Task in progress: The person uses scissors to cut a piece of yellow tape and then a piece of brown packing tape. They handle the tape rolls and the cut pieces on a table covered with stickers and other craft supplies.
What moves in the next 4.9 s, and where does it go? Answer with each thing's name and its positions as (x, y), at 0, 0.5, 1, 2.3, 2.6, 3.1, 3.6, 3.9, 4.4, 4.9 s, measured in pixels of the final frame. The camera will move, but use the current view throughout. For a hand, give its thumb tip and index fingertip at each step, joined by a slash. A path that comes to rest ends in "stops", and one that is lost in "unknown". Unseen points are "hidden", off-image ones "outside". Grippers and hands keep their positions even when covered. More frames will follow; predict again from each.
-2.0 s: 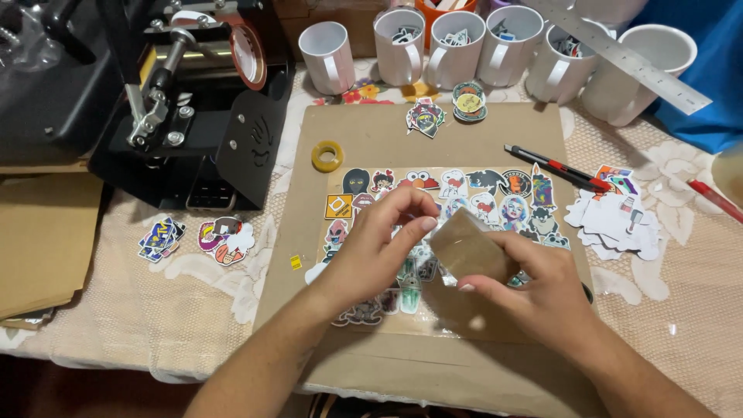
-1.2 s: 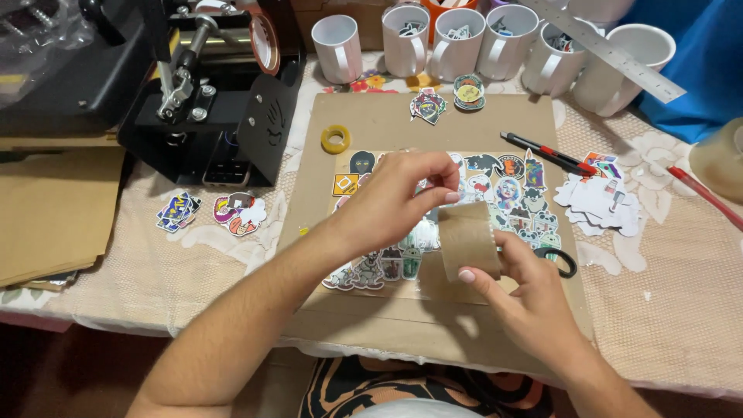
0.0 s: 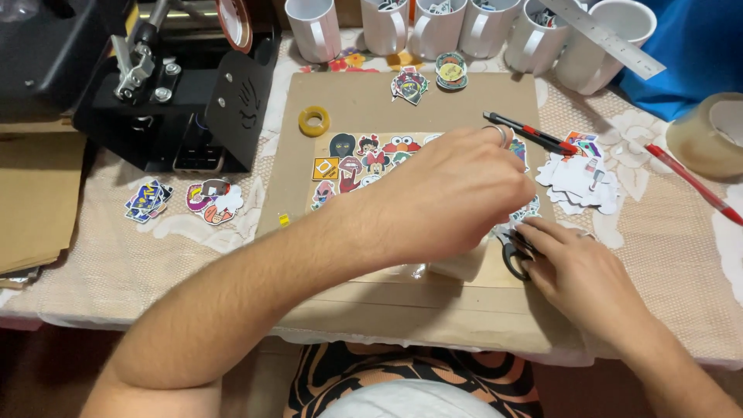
packing tape roll with brown core: (456, 261) (456, 253) (458, 242) (460, 235) stops
black-handled scissors: (506, 236) (570, 237) (567, 218) (556, 205) (555, 203) (583, 206) (550, 210) (538, 205) (537, 201) (544, 207)
clear tape strip: hidden hidden hidden (567, 93) (552, 117) (532, 80) (533, 91) (529, 91) (535, 97) (534, 88)
left hand: (476, 196)/(482, 215) (499, 191)/(492, 199) (491, 170)/(489, 182) (492, 202)/(548, 102) (472, 186)/(551, 120) (476, 183)/(531, 80) (480, 174)/(533, 91) (477, 173)/(530, 95) (483, 178)/(534, 99) (485, 174)/(532, 91)
right hand: (524, 262)/(516, 225) (592, 278)/(578, 239) (571, 273)/(573, 232) (564, 253)/(568, 208) (564, 247)/(568, 200) (585, 264)/(591, 201) (561, 261)/(560, 208) (551, 257)/(547, 206) (553, 253)/(545, 205) (556, 255)/(546, 214)

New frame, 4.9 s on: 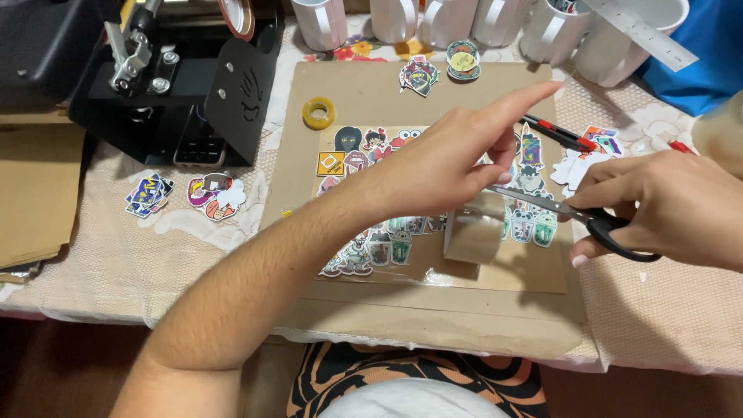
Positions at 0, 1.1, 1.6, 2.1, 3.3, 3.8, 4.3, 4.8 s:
packing tape roll with brown core: (474, 233) (477, 231) (477, 230) (474, 230) (492, 210) (338, 66) (347, 80) (347, 80)
black-handled scissors: (567, 210) (598, 204) (562, 228) (555, 219) (589, 211) (596, 217) (580, 203) (576, 209)
clear tape strip: (561, 81) (564, 75) (551, 65) (547, 66) (467, 131) (389, 39) (337, 82) (187, 146)
clear tape strip: hidden hidden hidden hidden (424, 122) (396, 96) (354, 57) (206, 122)
clear tape strip: hidden hidden hidden hidden hidden hidden (395, 119) (355, 197)
left hand: (502, 173)/(559, 85) (493, 191)/(559, 81) (490, 177)/(550, 74) (486, 175)/(545, 74) (483, 239)/(472, 153) (350, 106)/(420, 92) (321, 206)/(336, 86) (238, 316)/(186, 155)
right hand: (574, 258)/(564, 215) (584, 229)/(616, 196) (557, 275)/(569, 230) (552, 268)/(564, 224) (566, 248)/(598, 215) (618, 255)/(606, 218) (579, 205)/(582, 185) (365, 208)/(353, 199)

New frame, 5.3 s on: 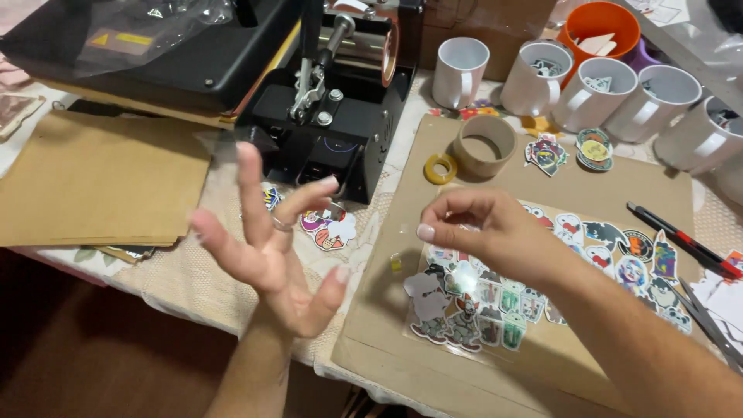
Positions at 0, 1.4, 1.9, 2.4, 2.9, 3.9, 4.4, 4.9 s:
clear tape strip: (238, 142) (294, 111) (248, 119) (297, 129) (464, 214) (610, 312) stops
clear tape strip: (200, 226) (362, 147) (384, 98) (373, 109) (385, 112) stops
clear tape strip: (410, 237) hidden (373, 134) stops
left hand: (333, 258)/(198, 221) (266, 207)/(286, 117) (297, 184)/(237, 132) (312, 208)/(287, 138) (361, 278)/(432, 212) (614, 342)/(630, 345) (622, 338)/(625, 335) (602, 346)/(609, 329)
right hand: (419, 233)/(423, 241) (366, 147)/(359, 151) (391, 101)/(395, 84) (378, 107)/(403, 101) (497, 236)/(481, 207) (636, 333)/(626, 336) (634, 331)/(617, 335) (628, 328)/(616, 317)

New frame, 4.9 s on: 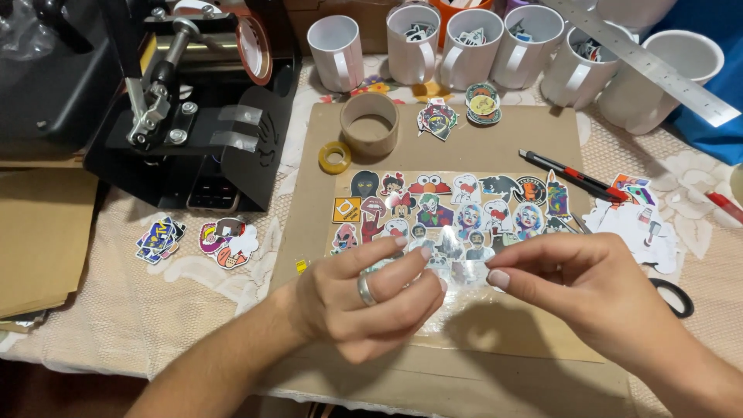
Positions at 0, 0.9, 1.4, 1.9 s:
clear tape strip: (459, 265) (468, 273) (475, 270) (481, 274)
left hand: (417, 315)/(440, 292) (446, 267)/(452, 245) (452, 269)/(461, 263) (451, 278)/(463, 265)
right hand: (495, 279)/(487, 270) (498, 281)/(495, 277) (513, 291)/(497, 282) (530, 304)/(507, 286)

